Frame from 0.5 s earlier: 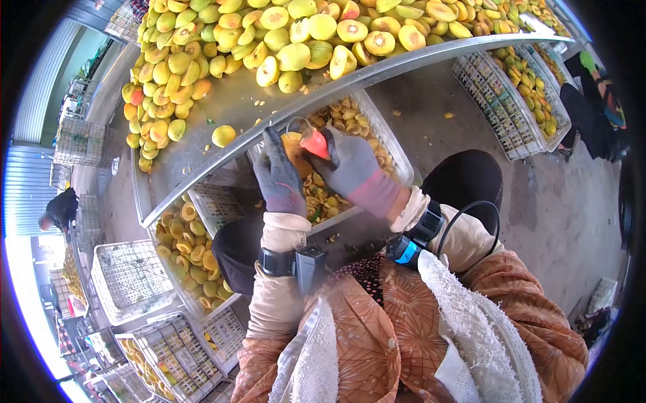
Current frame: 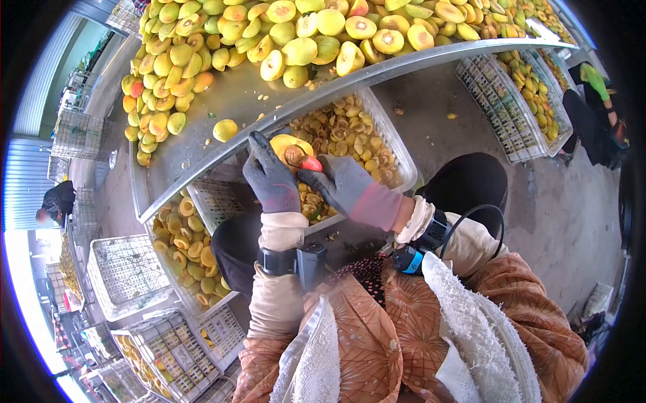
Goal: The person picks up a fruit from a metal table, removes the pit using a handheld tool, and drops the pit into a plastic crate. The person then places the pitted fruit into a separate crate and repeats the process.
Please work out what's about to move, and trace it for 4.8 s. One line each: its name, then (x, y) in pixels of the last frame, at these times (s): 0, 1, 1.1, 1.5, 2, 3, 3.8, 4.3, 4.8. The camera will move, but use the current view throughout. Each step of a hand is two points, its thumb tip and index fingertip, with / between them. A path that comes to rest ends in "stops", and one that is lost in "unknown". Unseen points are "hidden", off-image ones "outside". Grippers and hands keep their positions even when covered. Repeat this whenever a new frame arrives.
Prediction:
red-handled pitting tool: (310, 163) (308, 170) (316, 151) (309, 155) (306, 158) (306, 177) (322, 168) (326, 157) (309, 162)
yellow peach half: (290, 149) (269, 167) (235, 180) hidden hidden hidden hidden hidden hidden
yellow peach half: (225, 130) (225, 130) (225, 130) (223, 130) (230, 138) (291, 161) hidden hidden hidden
yellow-green peach half: (177, 123) (177, 123) (177, 123) (177, 123) (177, 123) (177, 123) (177, 123) (187, 136) (204, 157)
left hand: (254, 136)/(282, 136) (219, 151)/(241, 143) (193, 169)/(208, 160) (209, 130)/(193, 121) (196, 131)/(239, 115) (269, 152)/(264, 145) (158, 182)/(148, 179) (176, 129)/(171, 124) (171, 162)/(200, 143)
right hand: (304, 174)/(312, 173) (310, 160)/(320, 193) (312, 154)/(320, 181) (301, 163)/(313, 173) (300, 168)/(307, 174) (318, 219)/(297, 189) (315, 182)/(329, 175) (323, 169)/(332, 169) (304, 175)/(310, 170)

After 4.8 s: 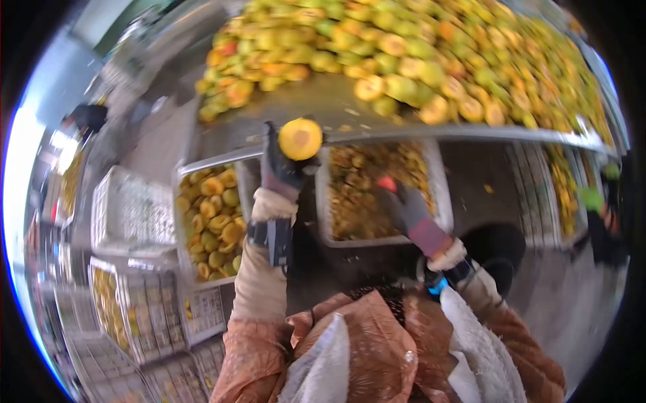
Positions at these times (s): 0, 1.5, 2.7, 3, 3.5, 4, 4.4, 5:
red-handled pitting tool: (387, 184) (386, 205) (374, 218) (382, 221) (368, 224) (351, 228) (369, 213) (420, 146)
yellow-green peach half: (301, 139) (385, 176) (381, 183) (372, 192) (350, 215) (352, 199) (344, 180) hidden
left hand: (271, 127)/(303, 125) (368, 195)/(369, 174) (366, 165)/(377, 175) (381, 181)/(375, 190) (336, 191)/(348, 209) (344, 185)/(352, 183) (314, 160)/(336, 162) (315, 101)/(307, 90)
right hand: (381, 192)/(382, 191) (394, 205)/(376, 204) (378, 208)/(371, 227) (389, 209)/(375, 225) (367, 206)/(355, 208) (354, 224)/(343, 234) (367, 217)/(362, 217) (411, 156)/(415, 162)

